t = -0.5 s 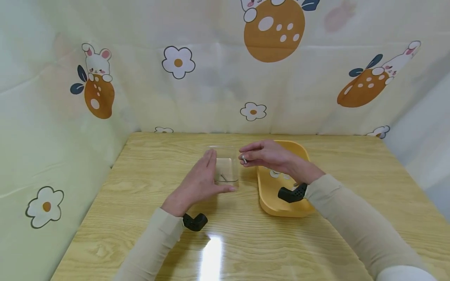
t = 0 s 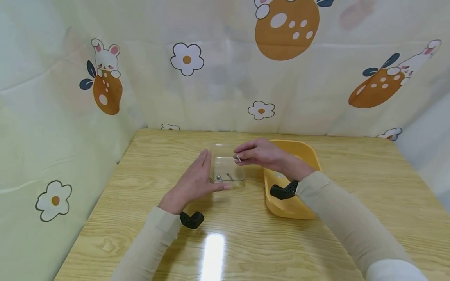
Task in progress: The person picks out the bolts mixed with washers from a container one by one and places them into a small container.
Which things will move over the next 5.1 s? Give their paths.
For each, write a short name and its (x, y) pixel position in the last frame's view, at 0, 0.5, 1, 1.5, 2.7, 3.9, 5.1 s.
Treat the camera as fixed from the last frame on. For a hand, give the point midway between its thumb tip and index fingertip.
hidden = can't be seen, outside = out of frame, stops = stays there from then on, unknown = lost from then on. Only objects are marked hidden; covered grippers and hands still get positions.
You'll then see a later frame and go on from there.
silver metal bolt: (238, 159) (232, 165) hidden hidden (229, 177) stops
left hand: (226, 167) (228, 165) (227, 165) (227, 165) (228, 166) (246, 160) (280, 174)
right hand: (243, 154) (237, 160) (234, 166) (233, 171) (241, 158) (289, 151) (304, 163)

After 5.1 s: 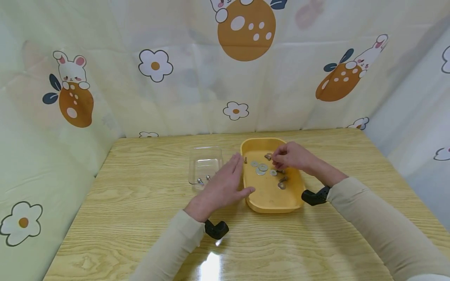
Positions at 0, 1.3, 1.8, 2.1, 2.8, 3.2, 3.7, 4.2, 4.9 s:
silver metal bolt: (284, 179) hidden hidden hidden hidden (271, 177) (268, 175) (265, 169) (259, 161)
right hand: (278, 159) (285, 181) (279, 174) (280, 176) (279, 175) (275, 175) (271, 172) (270, 165) (263, 158)

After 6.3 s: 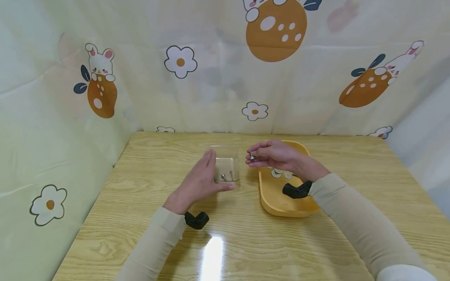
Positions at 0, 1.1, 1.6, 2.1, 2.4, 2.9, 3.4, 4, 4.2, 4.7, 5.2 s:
silver metal bolt: (251, 156) (234, 159) (227, 163) (221, 168) (219, 169) hidden hidden (217, 173) stops
left hand: (232, 166) (222, 165) stops
right hand: (256, 152) (239, 156) (231, 159) (226, 163) (223, 164) (222, 166) (222, 168) (226, 164) (226, 162) (236, 157) (251, 153)

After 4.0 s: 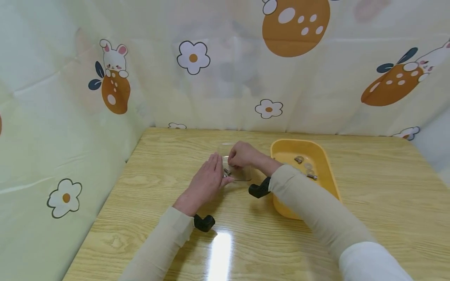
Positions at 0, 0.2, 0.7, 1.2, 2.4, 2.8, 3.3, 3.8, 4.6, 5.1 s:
silver metal bolt: (312, 176) (312, 176) (312, 176) (312, 176) (312, 176) (312, 176) hidden hidden hidden (301, 176)
right hand: (237, 164) (238, 162) (248, 157) (264, 153) (301, 159) (315, 164) (310, 170) (306, 169) (307, 170) (312, 175)

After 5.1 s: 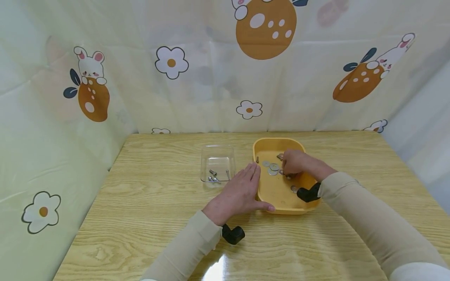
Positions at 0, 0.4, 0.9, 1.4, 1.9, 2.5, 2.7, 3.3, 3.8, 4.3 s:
silver metal bolt: (283, 172) (280, 171) (279, 168) (277, 168) (276, 165) (273, 161) (270, 159) (250, 156) (230, 161) (222, 167)
right hand: (292, 171) (286, 170) (282, 164) (281, 164) (278, 161) (274, 156) (272, 154) (252, 152) (234, 157) (226, 163)

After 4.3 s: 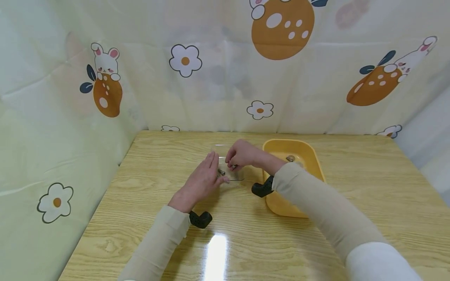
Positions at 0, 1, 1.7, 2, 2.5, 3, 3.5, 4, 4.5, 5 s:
left hand: (230, 165) (229, 164) (229, 165) (229, 165) (229, 165) (232, 164) (245, 163) (260, 169) (272, 174) (278, 182)
right hand: (236, 163) (234, 172) (234, 170) (233, 169) (240, 161) (254, 154) (268, 150) (281, 150) (291, 151) (295, 155)

